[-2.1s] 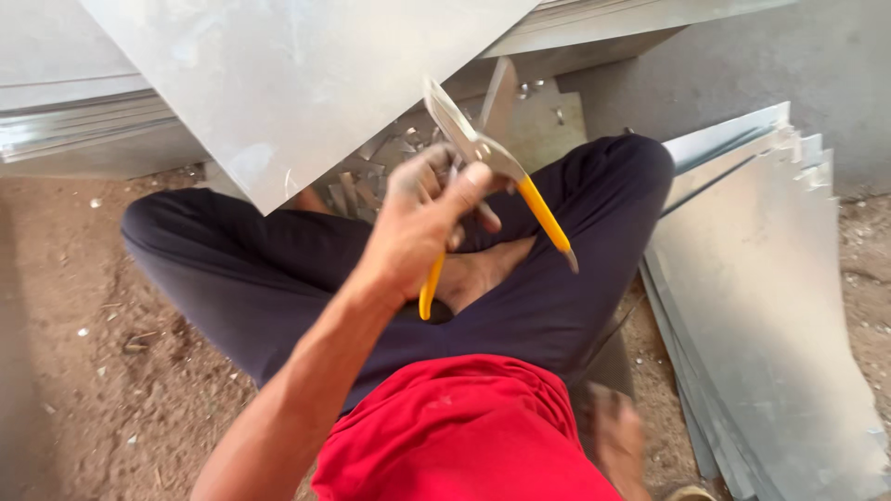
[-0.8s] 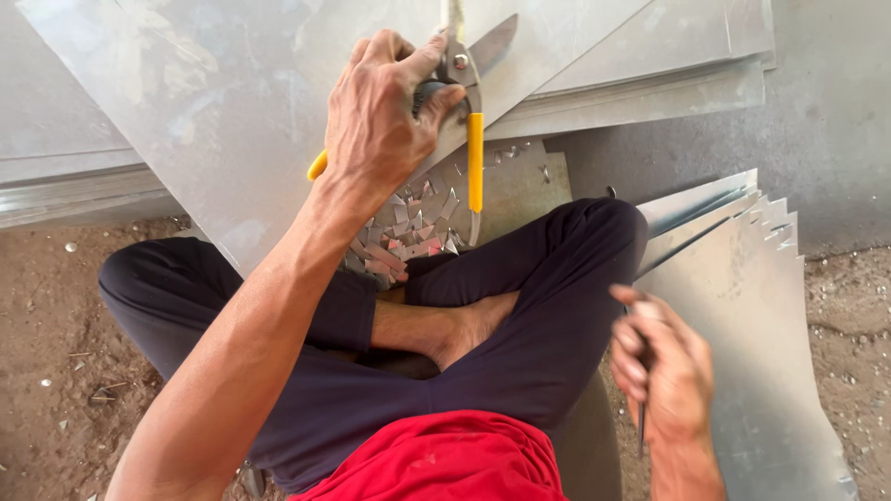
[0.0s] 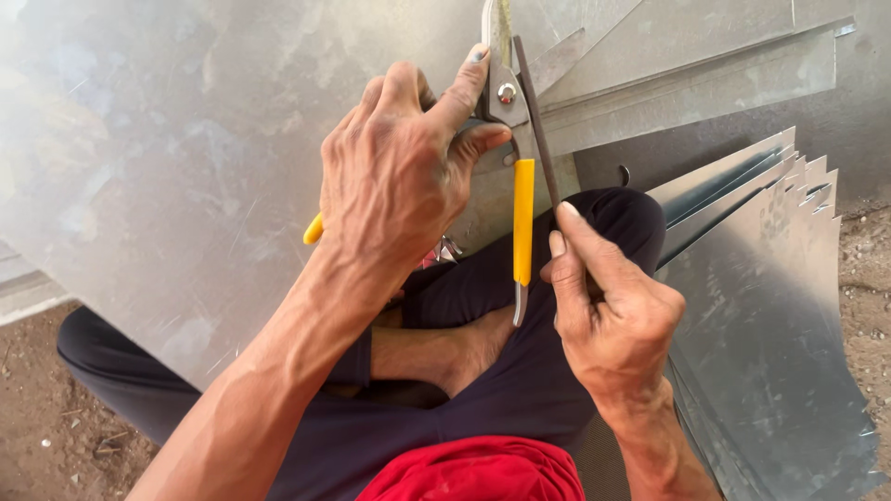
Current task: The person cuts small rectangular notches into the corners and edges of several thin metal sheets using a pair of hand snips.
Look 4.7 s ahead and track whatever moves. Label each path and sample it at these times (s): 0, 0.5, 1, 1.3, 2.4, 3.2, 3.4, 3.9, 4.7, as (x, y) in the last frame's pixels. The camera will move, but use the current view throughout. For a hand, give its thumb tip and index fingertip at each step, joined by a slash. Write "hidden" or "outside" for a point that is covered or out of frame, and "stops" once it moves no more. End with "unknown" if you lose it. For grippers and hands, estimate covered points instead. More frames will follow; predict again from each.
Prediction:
thin dark metal file: (540, 146) (533, 123) (529, 108) (572, 32) (540, 107) (548, 119) (596, 52) (586, 93) (578, 71)
left hand: (507, 138)/(476, 51) (502, 128)/(473, 43) (500, 130)/(466, 48) (499, 128)/(464, 47) (496, 129)/(459, 46) (497, 130)/(458, 52) (503, 133)/(461, 55) (500, 128)/(462, 46) (500, 128)/(463, 56)
right hand: (559, 239)/(569, 202) (558, 212)/(560, 173) (551, 199)/(554, 163) (578, 149)/(585, 107) (565, 205)/(566, 164) (575, 215)/(577, 173) (601, 149)/(606, 109) (605, 191)/(609, 154) (598, 166)/(597, 130)

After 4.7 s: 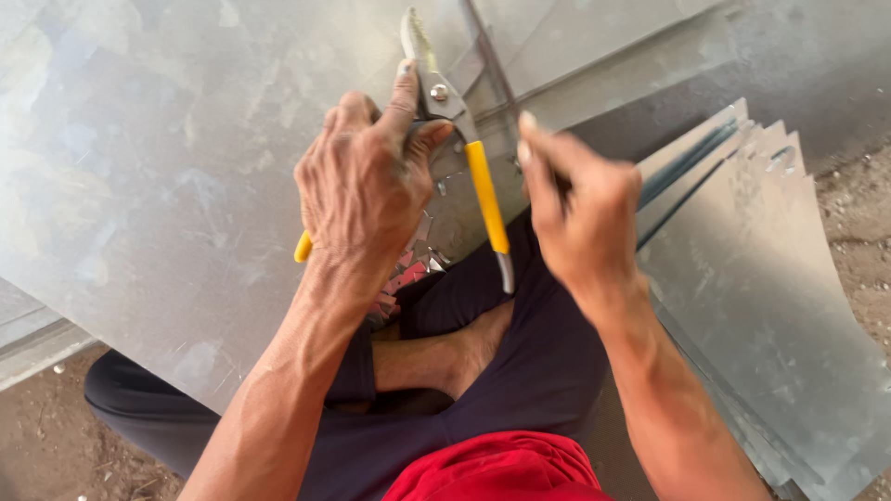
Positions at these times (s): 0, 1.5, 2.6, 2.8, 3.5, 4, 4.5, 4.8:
yellow-handled tin snips: (441, 107) (436, 130) (436, 123) (434, 121) (430, 138) (453, 270) (467, 374) (520, 287)
thin dark metal file: (498, 72) (526, 143) (465, 135) (491, 68) (557, 256) (459, 353) (558, 301) (619, 270)
left hand: (447, 130)/(408, 75) (438, 151)/(417, 91) (440, 143)/(419, 76) (441, 141)/(414, 75) (429, 139)/(423, 122) (419, 284)/(465, 265) (451, 364)/(463, 311) (518, 310)/(486, 256)
right hand: (530, 148)/(525, 119) (531, 214)/(510, 205) (486, 213)/(487, 176) (503, 133)/(504, 102) (572, 307)/(577, 280) (539, 299)/(487, 322) (446, 365)/(445, 353) (592, 341)/(562, 353)

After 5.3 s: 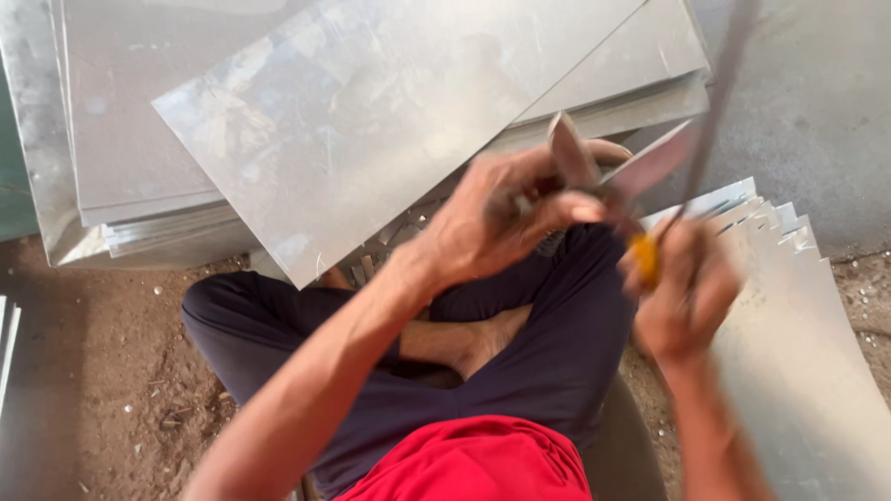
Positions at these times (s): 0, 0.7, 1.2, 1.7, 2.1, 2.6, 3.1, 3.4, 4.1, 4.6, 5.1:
yellow-handled tin snips: (601, 198) (495, 83) (499, 109) (493, 102) (497, 98) (494, 92) (497, 113) (533, 137) (461, 84) (455, 88) (467, 92)
thin dark metal file: (714, 111) (578, 176) (467, 225) (469, 208) (484, 135) (475, 109) (532, 69) (591, 51) (448, 202) (434, 192) (448, 112)
left hand: (599, 216)/(613, 152) (482, 101)/(482, 73) (498, 128)/(492, 85) (503, 116)/(495, 68) (497, 112)/(495, 64) (483, 103)/(483, 76) (494, 160)/(493, 123) (511, 130)/(525, 112) (456, 111)/(452, 72) (457, 114)/(450, 75) (453, 120)/(452, 88)
right hand: (690, 230)/(655, 248) (566, 241)/(542, 230) (485, 260)/(492, 221) (486, 241)/(491, 198) (504, 169)/(505, 137) (505, 157)/(509, 125) (504, 112)/(514, 108) (569, 98)/(565, 98) (460, 261)/(464, 220) (447, 234)/(447, 195) (470, 149)/(465, 116)

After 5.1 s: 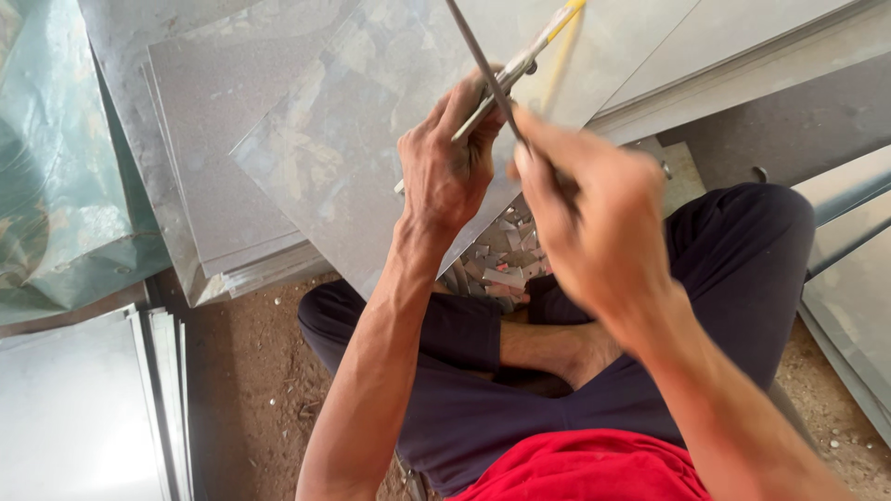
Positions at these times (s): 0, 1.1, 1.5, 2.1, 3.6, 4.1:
yellow-handled tin snips: (515, 70) (538, 213) (509, 285) (522, 319) (515, 379) (454, 357)
thin dark metal file: (493, 84) (563, 408) stops
thin galvanized metal sheet: (452, 90) (452, 90) (452, 90) (452, 90) (332, 194) (300, 218)
left hand: (503, 105)/(496, 69) (481, 197)/(537, 198) (480, 280)/(513, 273) (530, 344)/(519, 303) (348, 344)/(349, 320) (324, 335)/(323, 306)
right hand: (529, 152)/(519, 112) (681, 352)/(704, 293) (653, 342)/(663, 348) (570, 427)/(581, 364) (535, 438)/(514, 431) (484, 444)/(460, 406)

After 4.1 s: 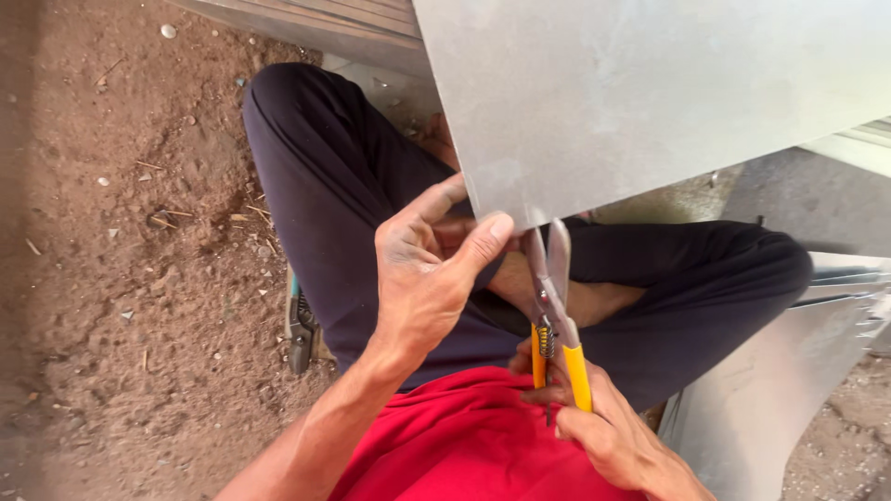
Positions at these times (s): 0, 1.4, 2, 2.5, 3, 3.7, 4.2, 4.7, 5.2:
yellow-handled tin snips: (554, 309) (550, 287) (633, 342) (644, 333) (640, 329) (690, 399) (687, 364) (700, 354) (700, 355)
thin galvanized metal sheet: (654, 56) (629, 71) (568, 75) (559, 89) (567, 86) (563, 59) (638, 104) (637, 120) (635, 126)
left hand: (504, 221)/(493, 170) (465, 88)/(455, 169) (674, 249)/(669, 248) (665, 250)/(662, 247) (666, 256)/(666, 249) (704, 274)/(702, 258) (731, 293)/(724, 291) (740, 300)/(734, 295) (741, 300)/(741, 294)
right hand: (564, 419)/(522, 353) (557, 363)/(556, 356) (591, 428)/(592, 343) (607, 423)/(609, 333) (597, 387)/(590, 374) (627, 436)/(627, 421) (631, 411)/(621, 366) (648, 398)/(640, 377) (638, 399)/(634, 381)

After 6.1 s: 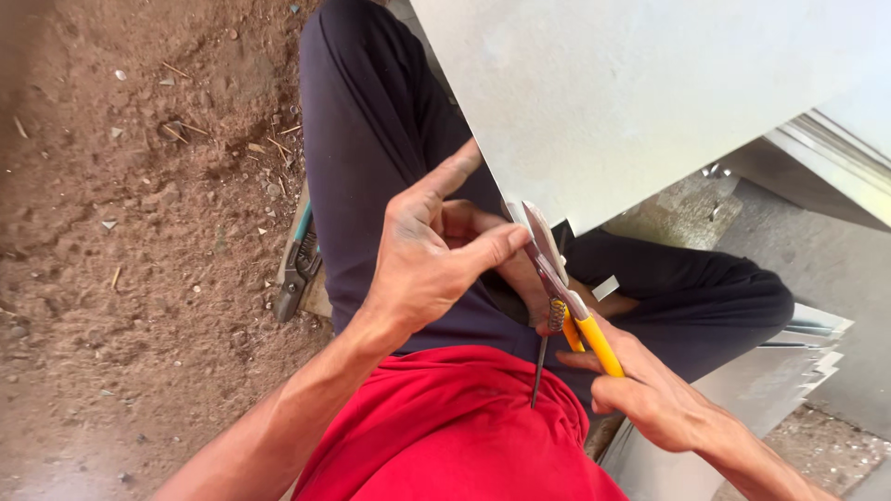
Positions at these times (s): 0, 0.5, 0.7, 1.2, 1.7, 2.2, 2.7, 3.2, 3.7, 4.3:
yellow-handled tin snips: (565, 289) (560, 273) (592, 293) (645, 415) (683, 405) (627, 322) (628, 330) (585, 400) (650, 368) (777, 494)
thin galvanized metal sheet: (640, 49) (625, 42) (648, 64) (691, 117) (728, 125) (845, 166) (856, 166) outside outside outside
left hand: (519, 235)/(479, 143) (515, 226)/(478, 141) (552, 246)/(546, 180) (674, 307)/(635, 304) (504, 66)/(511, 83) (592, 244)/(573, 214) (598, 259)/(562, 231) (814, 323)/(778, 320) (595, 89)/(591, 78) (770, 441)/(769, 423)
right hand: (596, 392)/(558, 299) (598, 368)/(590, 346) (626, 388)/(614, 362) (587, 461)/(586, 446) (604, 440)/(597, 430) (592, 415)/(571, 355) (613, 397)/(606, 396) (534, 438)/(540, 423) (610, 412)/(600, 403) outside/(827, 382)

